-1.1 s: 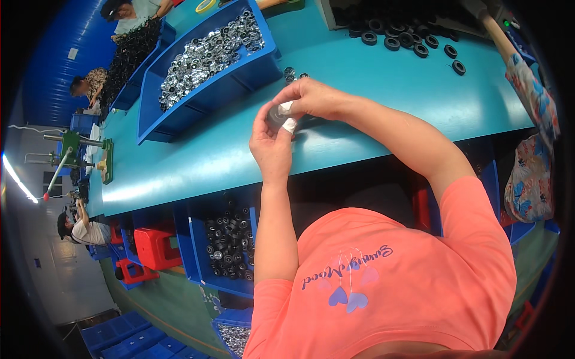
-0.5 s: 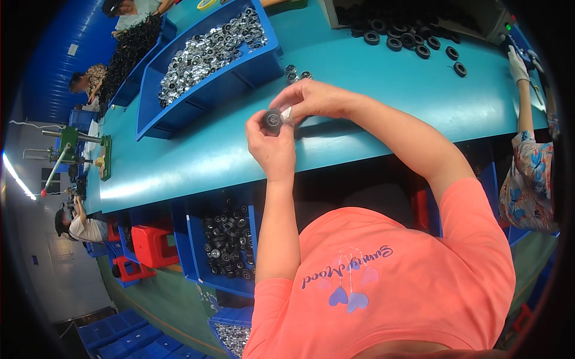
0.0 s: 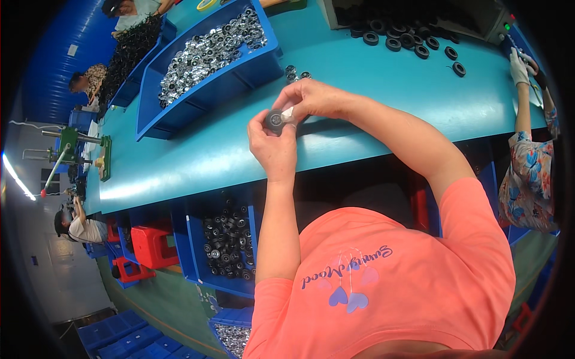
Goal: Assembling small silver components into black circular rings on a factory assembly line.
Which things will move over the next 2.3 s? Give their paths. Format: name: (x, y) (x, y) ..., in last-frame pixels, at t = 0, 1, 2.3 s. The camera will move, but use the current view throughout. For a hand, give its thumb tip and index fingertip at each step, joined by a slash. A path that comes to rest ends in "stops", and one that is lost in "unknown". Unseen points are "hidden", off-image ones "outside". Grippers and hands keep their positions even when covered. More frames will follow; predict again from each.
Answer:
left hand: (288, 122)/(267, 114) (288, 118)/(271, 112) (324, 79)/(328, 71)
right hand: (287, 119)/(277, 113) (283, 102)/(278, 107) (347, 21)/(351, 18)

